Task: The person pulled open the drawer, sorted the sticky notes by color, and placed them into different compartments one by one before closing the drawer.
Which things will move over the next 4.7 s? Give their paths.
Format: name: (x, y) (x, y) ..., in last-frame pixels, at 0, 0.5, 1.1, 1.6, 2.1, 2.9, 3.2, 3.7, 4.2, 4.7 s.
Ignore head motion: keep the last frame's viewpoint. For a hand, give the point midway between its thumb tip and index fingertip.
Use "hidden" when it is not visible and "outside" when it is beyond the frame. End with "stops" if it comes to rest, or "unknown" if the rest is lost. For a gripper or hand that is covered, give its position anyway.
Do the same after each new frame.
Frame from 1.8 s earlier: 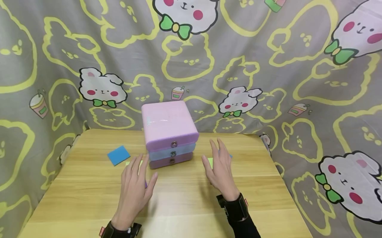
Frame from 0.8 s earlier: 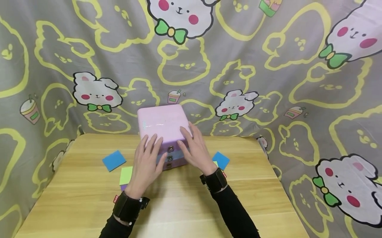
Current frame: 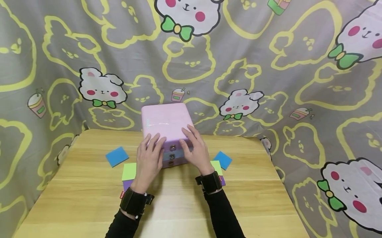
purple top drawer: (172, 145) (172, 146) (170, 145) (167, 146) (165, 147) (162, 148) (164, 150) (163, 149) (163, 149) (160, 146)
left hand: (164, 145) (164, 144) (162, 139) (160, 139) (158, 138) (156, 137) (156, 138) (156, 138) (157, 137) (151, 144)
right hand: (181, 136) (181, 137) (180, 138) (177, 140) (175, 142) (170, 143) (178, 137) (186, 119) (187, 112) (187, 112)

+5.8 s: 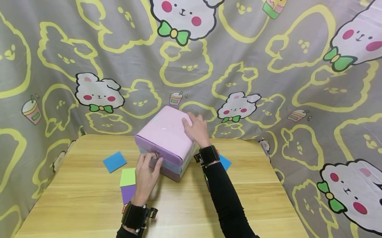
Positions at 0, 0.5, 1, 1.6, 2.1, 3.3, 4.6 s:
purple top drawer: (158, 151) (156, 153) (155, 154) (153, 157) stops
left hand: (159, 160) (154, 167) (151, 170) (147, 174) (146, 176) (132, 170) (128, 171)

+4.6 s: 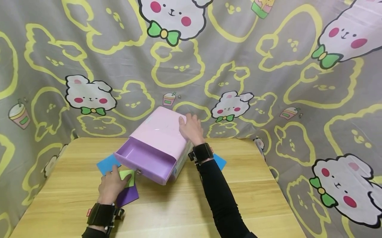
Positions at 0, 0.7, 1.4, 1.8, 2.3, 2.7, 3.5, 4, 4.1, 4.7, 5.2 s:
lime green sticky note pad: (126, 178) (126, 177) (126, 179) (123, 175) (109, 169) (90, 159) (97, 150) (112, 145) (115, 145) (124, 147) (128, 148)
left hand: (122, 174) (121, 177) (119, 176) (114, 170) (95, 167) (76, 159) (82, 148) (98, 143) (102, 142) (112, 142) (115, 143)

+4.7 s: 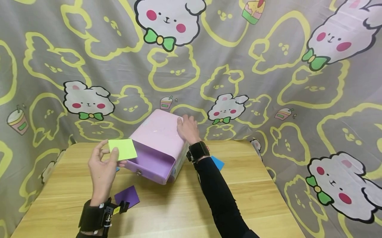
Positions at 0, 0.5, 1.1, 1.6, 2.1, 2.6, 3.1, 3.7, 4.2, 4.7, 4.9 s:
lime green sticky note pad: (122, 149) (126, 151) (129, 153) (140, 156) (147, 158) (149, 158) (149, 159) (151, 164) stops
left hand: (111, 145) (113, 146) (117, 146) (131, 148) (138, 151) (139, 151) (139, 152) (133, 157) (135, 148) (142, 147) (143, 147)

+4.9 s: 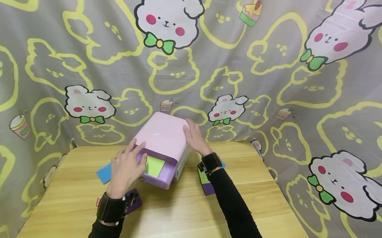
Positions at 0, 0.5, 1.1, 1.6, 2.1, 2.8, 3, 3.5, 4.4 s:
right hand: (186, 122) (192, 134) (204, 159) (205, 171) (204, 172) (204, 170) (203, 170) (205, 170) (211, 167)

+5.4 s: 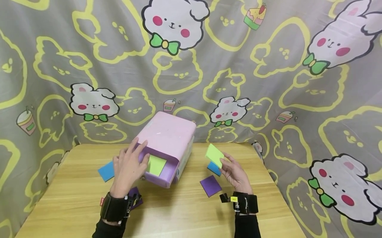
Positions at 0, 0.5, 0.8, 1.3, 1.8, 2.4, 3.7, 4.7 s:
lime green sticky note pad: (215, 155) (208, 147) (199, 145) (180, 151) (162, 160) (157, 162) (153, 162) (152, 162)
right hand: (222, 157) (218, 148) (209, 145) (190, 149) (175, 155) (168, 159) (159, 159) (154, 160)

